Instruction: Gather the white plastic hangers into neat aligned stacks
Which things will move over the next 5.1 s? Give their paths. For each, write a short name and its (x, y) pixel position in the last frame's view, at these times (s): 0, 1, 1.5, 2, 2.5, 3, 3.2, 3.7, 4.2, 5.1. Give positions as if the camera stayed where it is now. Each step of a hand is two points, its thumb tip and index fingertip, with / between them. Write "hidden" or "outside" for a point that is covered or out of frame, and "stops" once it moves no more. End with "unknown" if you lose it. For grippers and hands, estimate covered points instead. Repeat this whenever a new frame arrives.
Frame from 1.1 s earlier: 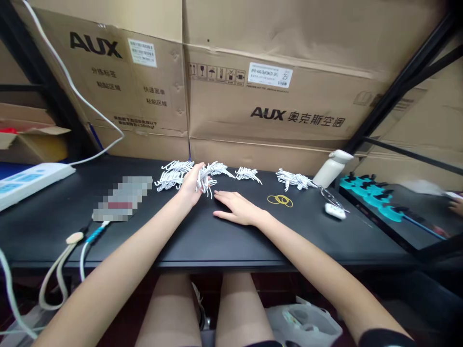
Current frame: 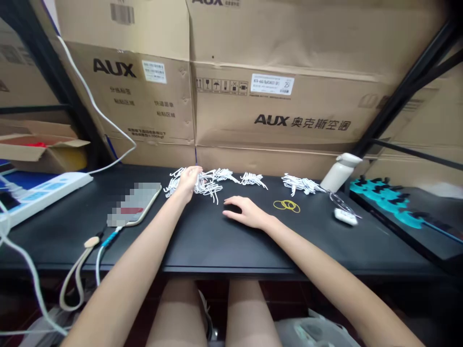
bundle of white plastic hangers: (205, 186) (217, 195) (221, 190) (222, 191) (220, 188) (221, 188) (221, 188) (220, 189) (218, 189) (215, 190)
single white plastic hanger: hidden (240, 196) (243, 179) (235, 194) (241, 181) (234, 185) (233, 187) (231, 186) (231, 194) hidden
left hand: (203, 170)/(203, 169) (223, 181)/(222, 182) (229, 183)/(228, 180) (227, 181)/(227, 180) (226, 180)/(224, 177) (226, 182)/(223, 178) (227, 183)/(224, 179) (226, 178)/(223, 178) unknown
right hand: (225, 214)/(222, 206) (252, 198)/(252, 201) (252, 185)/(255, 186) (240, 194)/(242, 197) (250, 185)/(252, 187) (244, 189)/(245, 191) (242, 190)/(243, 192) (239, 192)/(241, 194) (238, 194)/(239, 196) (230, 210)/(227, 199)

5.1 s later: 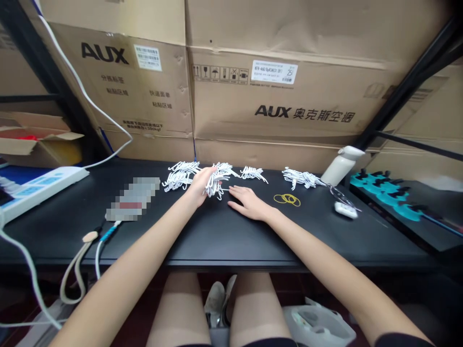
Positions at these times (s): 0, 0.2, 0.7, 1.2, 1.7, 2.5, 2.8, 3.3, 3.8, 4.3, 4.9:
bundle of white plastic hangers: (215, 184) (214, 183) (214, 184) (217, 182) (221, 185) (221, 184) (224, 186) (225, 185) (224, 187) (226, 189) (207, 179)
single white plastic hanger: (223, 191) (226, 191) (226, 191) (244, 187) (240, 185) (236, 182) (233, 186) hidden hidden hidden hidden
left hand: (218, 169)/(217, 171) (217, 168)/(215, 171) (217, 168)/(214, 171) (223, 173)/(220, 173) (229, 178)/(227, 177) (229, 178)/(225, 175) (231, 177)/(228, 176) (230, 176)/(227, 176) (232, 179)/(229, 179) (238, 187)/(234, 180) (213, 165)/(209, 164)
right hand: (230, 204)/(227, 193) (238, 197)/(235, 197) (236, 197)/(231, 196) (252, 191)/(252, 194) (247, 191)/(248, 192) (244, 186)/(246, 187) (241, 188)/(242, 188) (239, 186)/(240, 187) (234, 193)/(235, 192) (233, 196)/(230, 196) (230, 195)/(229, 187)

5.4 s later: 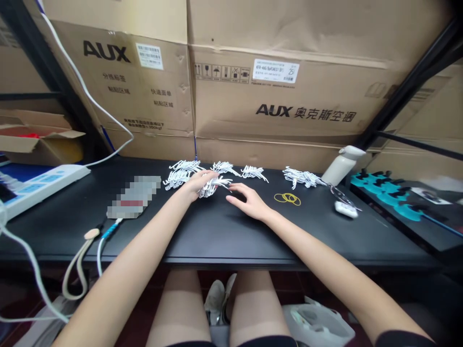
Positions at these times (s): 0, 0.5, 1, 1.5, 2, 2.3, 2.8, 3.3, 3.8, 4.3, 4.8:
bundle of white plastic hangers: (211, 187) (216, 188) (221, 185) (227, 188) (226, 192) (226, 192) (226, 192) (225, 191) (225, 190) (226, 190) (228, 187)
single white plastic hanger: (225, 187) (236, 192) (240, 185) (236, 191) hidden hidden hidden hidden hidden hidden hidden
left hand: (221, 175)/(218, 175) (229, 180)/(224, 177) (230, 180)/(227, 176) (237, 186)/(233, 180) (236, 189)/(234, 183) (238, 189)/(234, 184) (236, 184)/(232, 181) (236, 181)/(233, 180) (235, 180)/(232, 179) (234, 180)/(233, 179) (233, 175)/(232, 176)
right hand: (228, 199)/(226, 193) (244, 194)/(241, 194) (244, 188)/(242, 188) (238, 193)/(237, 193) (233, 200)/(233, 196) (233, 199)/(233, 195) (231, 199)/(231, 191) (234, 190)/(234, 192) (232, 193)/(231, 189) (234, 191)/(232, 192) (237, 186)/(237, 185)

